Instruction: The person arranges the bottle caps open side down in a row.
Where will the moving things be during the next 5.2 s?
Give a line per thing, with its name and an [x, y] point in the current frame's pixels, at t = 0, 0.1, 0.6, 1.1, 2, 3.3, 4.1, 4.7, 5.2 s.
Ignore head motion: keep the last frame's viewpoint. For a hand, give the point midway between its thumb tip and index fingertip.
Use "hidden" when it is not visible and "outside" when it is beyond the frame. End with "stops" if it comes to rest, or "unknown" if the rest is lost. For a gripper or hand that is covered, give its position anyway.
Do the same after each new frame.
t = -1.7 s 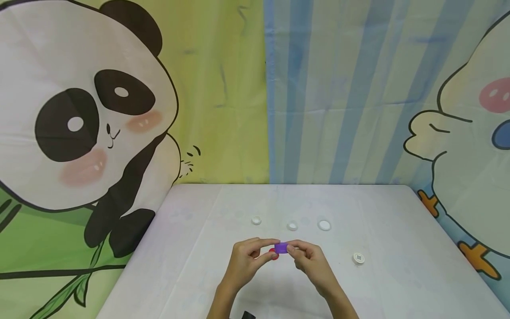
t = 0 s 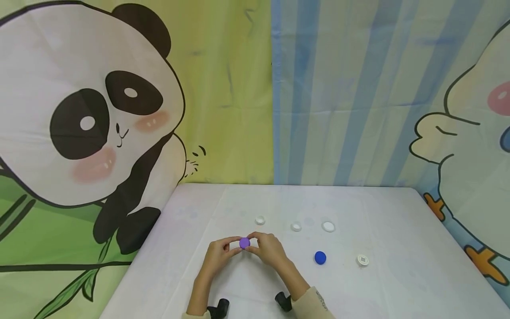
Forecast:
white bottle cap with blue logo: [260, 221] [260, 221] [260, 221] [260, 221] [261, 221] [281, 255] [286, 258] [281, 250] [284, 259]
left hand: [240, 245] [240, 247] [240, 253] [242, 224] [257, 222] [277, 257] [281, 259] [277, 253] [278, 261]
right hand: [244, 245] [244, 248] [246, 252] [261, 224] [262, 222] [285, 258] [289, 263] stops

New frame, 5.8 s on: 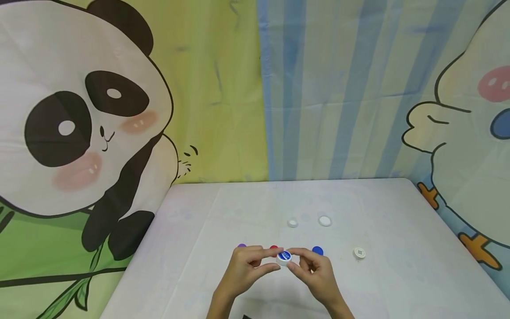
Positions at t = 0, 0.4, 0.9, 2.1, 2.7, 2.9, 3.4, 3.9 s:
white bottle cap with blue logo: [284, 257] [283, 257] [271, 230] [262, 228] stops
left hand: [278, 261] [279, 258] [267, 231] [258, 228] [262, 225] [277, 219] [289, 222] [290, 219]
right hand: [286, 261] [286, 260] [273, 233] [262, 229] [273, 221] [288, 215] [295, 223] [295, 220]

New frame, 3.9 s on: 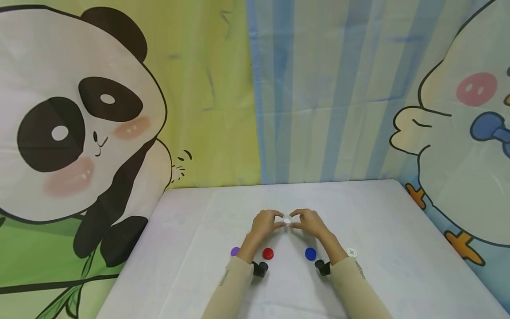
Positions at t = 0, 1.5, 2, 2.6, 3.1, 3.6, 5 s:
small white bottle cap: [287, 220] [292, 238] [291, 241] [290, 241] [289, 239] [293, 243] [292, 225]
left hand: [283, 221] [286, 241] [285, 244] [284, 244] [283, 242] [287, 246] [288, 226]
right hand: [288, 222] [293, 242] [294, 245] [293, 245] [293, 248] [295, 246] [292, 228]

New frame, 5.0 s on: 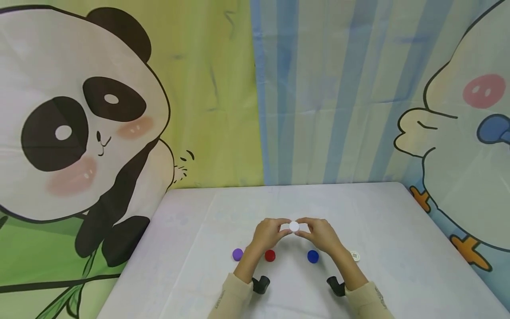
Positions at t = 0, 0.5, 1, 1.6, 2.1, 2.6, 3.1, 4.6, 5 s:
wide white bottle cap: [320, 224] [320, 224] [320, 224] [320, 224] [320, 224] [319, 225] [318, 222] [308, 254] [308, 253]
left hand: [290, 228] [289, 235] [290, 237] [295, 230] [313, 222] [314, 227] [314, 221] [297, 255] [298, 256]
right hand: [295, 230] [294, 237] [295, 239] [311, 229] [323, 225] [323, 227] [321, 222] [310, 259] [309, 259]

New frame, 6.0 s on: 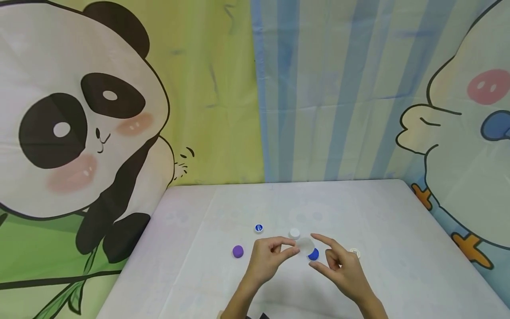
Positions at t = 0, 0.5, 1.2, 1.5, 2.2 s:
wide white bottle cap: [305, 246] [309, 253] [309, 252] [310, 250] [325, 235]
left hand: [297, 249] [301, 256] [301, 255] [303, 253] [320, 237]
right hand: [310, 252] [313, 254] [313, 253] [314, 252] [328, 237]

